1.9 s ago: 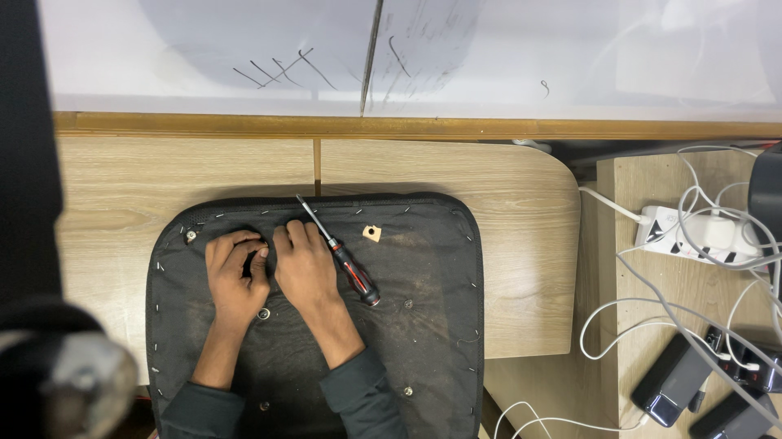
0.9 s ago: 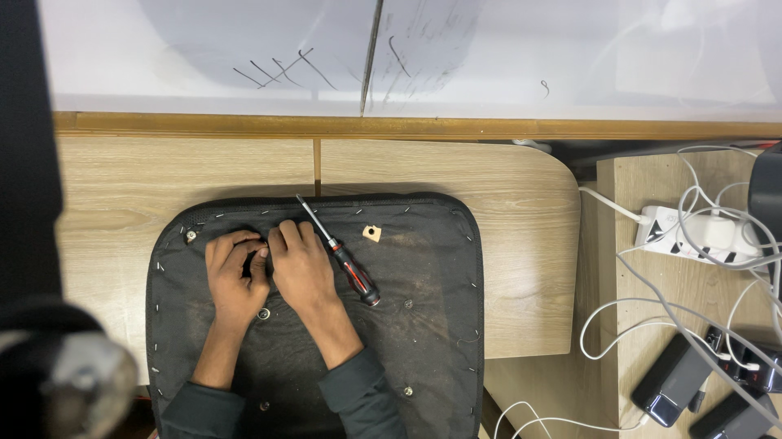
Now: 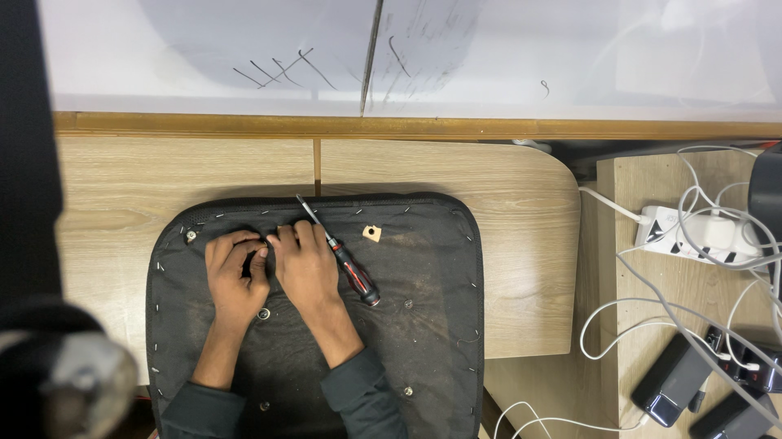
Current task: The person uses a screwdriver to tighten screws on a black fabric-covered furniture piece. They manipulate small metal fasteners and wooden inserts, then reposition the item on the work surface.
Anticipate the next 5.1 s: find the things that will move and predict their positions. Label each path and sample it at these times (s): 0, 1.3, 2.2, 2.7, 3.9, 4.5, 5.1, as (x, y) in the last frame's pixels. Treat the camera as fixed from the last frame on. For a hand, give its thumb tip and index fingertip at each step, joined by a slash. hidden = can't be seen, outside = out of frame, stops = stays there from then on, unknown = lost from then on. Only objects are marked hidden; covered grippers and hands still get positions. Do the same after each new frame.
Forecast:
right hand: (273, 241)/(283, 231) (289, 253)/(279, 224) (282, 252)/(264, 236) (277, 248)/(272, 227) (279, 246)/(274, 229) (276, 252)/(270, 231) (279, 243)/(280, 230)

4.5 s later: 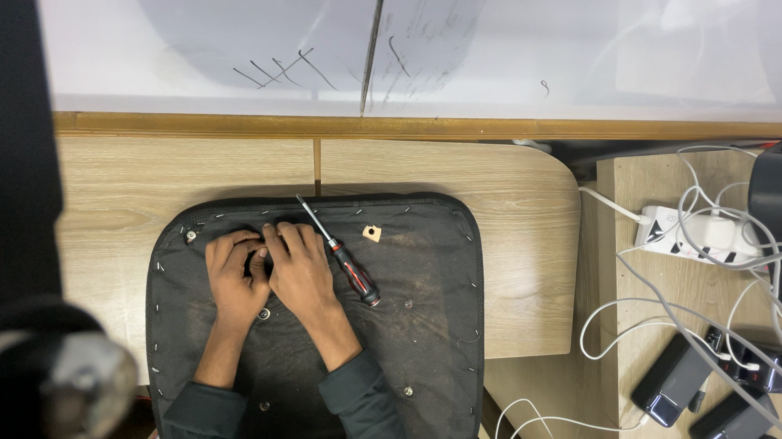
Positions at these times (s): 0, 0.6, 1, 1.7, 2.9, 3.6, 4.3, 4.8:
right hand: (276, 251)/(270, 230) (279, 242)/(280, 229) (274, 245)/(277, 230) (281, 245)/(271, 229) (280, 249)/(269, 244) (281, 259)/(270, 232) (273, 239)/(275, 227) (297, 247)/(271, 230)

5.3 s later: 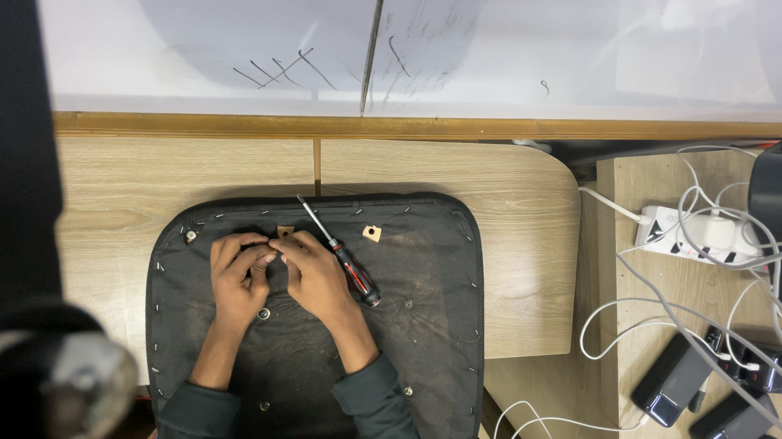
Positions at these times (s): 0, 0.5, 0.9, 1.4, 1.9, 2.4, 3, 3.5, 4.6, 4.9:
left hand: (270, 250)/(274, 248) (273, 250)/(274, 248) (273, 251)/(276, 249) (273, 255)/(271, 250) (275, 251)/(273, 248) (265, 244)/(276, 233) (271, 242)/(278, 232) (281, 240)/(283, 230) (272, 243)/(275, 234) (269, 245)/(266, 224)
right hand: (287, 258)/(272, 241) (288, 260)/(278, 247) (290, 258)/(281, 251) (288, 259)/(277, 251) (285, 256)/(280, 249) (319, 240)/(330, 229) (316, 239)/(329, 230) (315, 239)/(328, 231) (311, 250)/(297, 232) (281, 233)/(279, 228)

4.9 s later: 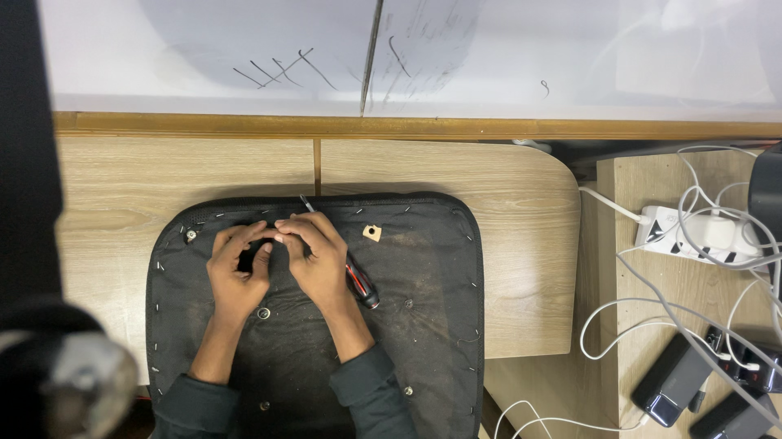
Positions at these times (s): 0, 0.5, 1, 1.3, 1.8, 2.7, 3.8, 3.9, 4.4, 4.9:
red and black screwdriver: (349, 268) (320, 226) (334, 248) (325, 232) (313, 230) (319, 239) (285, 288) (280, 285) (254, 282) (259, 287)
left hand: (269, 245)/(266, 224) (285, 232)/(282, 218) (283, 233)/(280, 227) (284, 235)/(284, 228) (281, 243)/(279, 238) (284, 243)/(282, 239) (277, 244)/(282, 236) (280, 244)/(283, 237) (288, 250)/(284, 237) (288, 251)/(289, 244)
right hand: (281, 232)/(279, 227) (312, 255)/(329, 235) (331, 272)/(343, 238) (329, 256)/(330, 217) (324, 258)/(317, 215) (329, 285)/(341, 247) (278, 296)/(286, 257) (275, 295)/(280, 255) (226, 289)/(250, 256) (247, 286)/(261, 250)

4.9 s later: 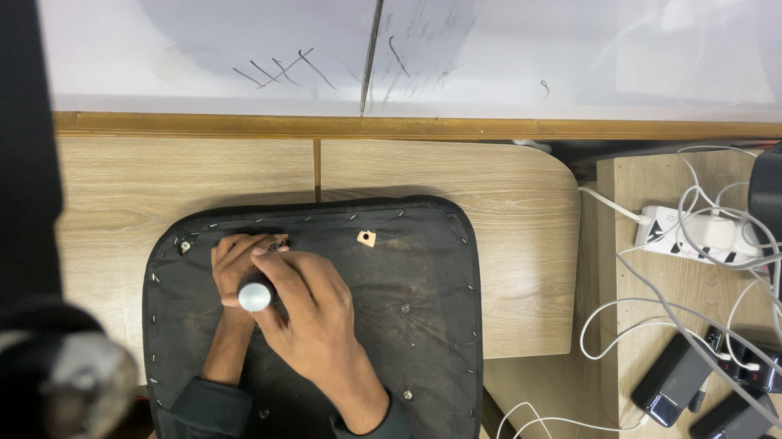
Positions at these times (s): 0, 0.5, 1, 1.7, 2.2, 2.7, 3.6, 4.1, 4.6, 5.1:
red and black screwdriver: (257, 290) (272, 271) (285, 271) (286, 269) (290, 267) (291, 269) (299, 282) (266, 288) (277, 270) (268, 278)
right hand: (244, 289)/(258, 253) (260, 262)/(273, 241) (264, 260)/(277, 232) (273, 265)/(280, 235) (264, 267)/(286, 228) (267, 269)/(288, 228) (255, 275)/(282, 243) (260, 265)/(263, 234) (260, 260)/(271, 226) (262, 263)/(269, 235)

